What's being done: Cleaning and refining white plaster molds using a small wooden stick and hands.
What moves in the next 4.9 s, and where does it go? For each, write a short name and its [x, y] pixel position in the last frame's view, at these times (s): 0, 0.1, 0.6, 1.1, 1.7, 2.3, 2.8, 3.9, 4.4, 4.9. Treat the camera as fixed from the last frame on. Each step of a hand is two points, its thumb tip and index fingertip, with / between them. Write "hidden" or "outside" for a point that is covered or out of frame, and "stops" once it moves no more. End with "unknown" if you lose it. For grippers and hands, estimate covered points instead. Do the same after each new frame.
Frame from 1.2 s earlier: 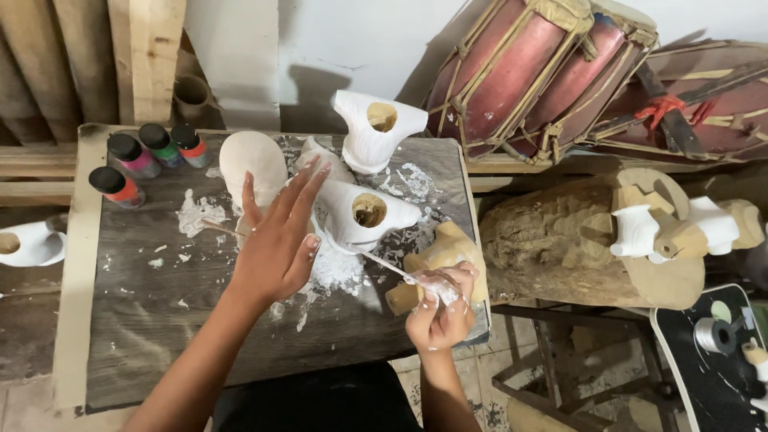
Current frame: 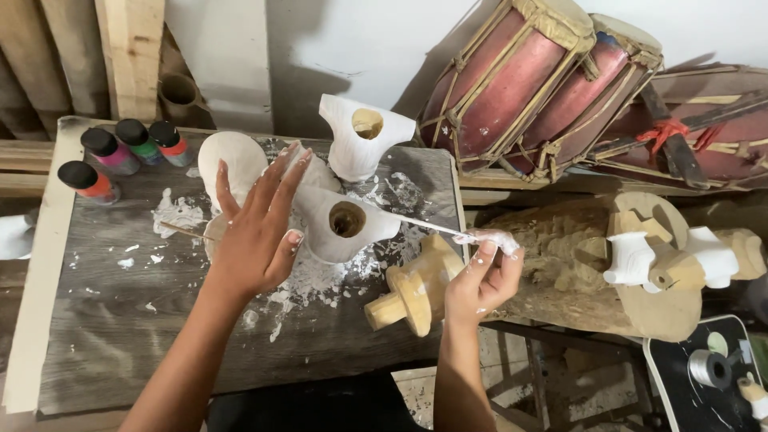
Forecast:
thin plaster-coated wooden stick: [451, 233] [451, 232] [444, 225] [441, 227] [446, 261] [448, 267] [434, 271] [436, 272] [435, 274] [441, 255]
left hand: [308, 235]/[306, 158] [310, 237]/[308, 159] [314, 250]/[340, 196] [315, 248]/[331, 190] [308, 256]/[333, 193] [320, 252]/[340, 193] [317, 255]/[343, 199] [313, 254]/[337, 203] [314, 254]/[331, 210] [319, 257]/[332, 212]
right hand: [494, 249]/[488, 245] [493, 248]/[488, 245] [474, 235]/[467, 230] [483, 241]/[474, 237] [490, 276]/[480, 272] [492, 295]/[483, 290] [474, 293]/[465, 288] [472, 295]/[469, 289] [482, 301]/[474, 292] [473, 269]/[466, 267]

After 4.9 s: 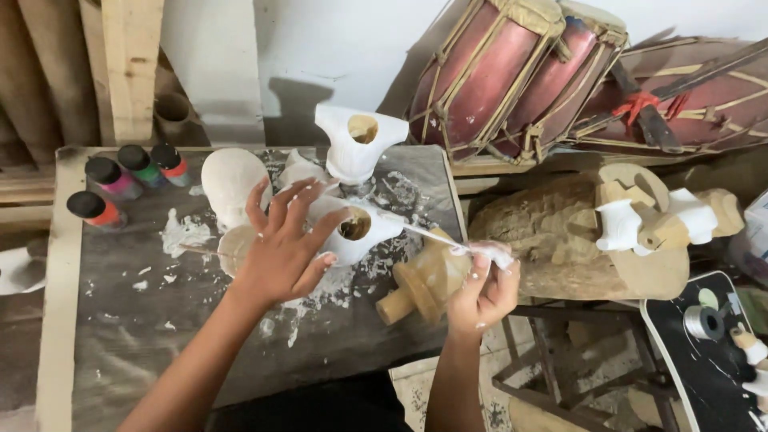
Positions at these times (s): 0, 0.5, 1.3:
thin plaster-coated wooden stick: [451, 244] [464, 231] [476, 252]
left hand: [339, 259]/[343, 215] [377, 273]/[350, 238] [400, 244]/[338, 238]
right hand: [483, 253]/[476, 252] [516, 255]/[512, 255] [530, 271]/[527, 267]

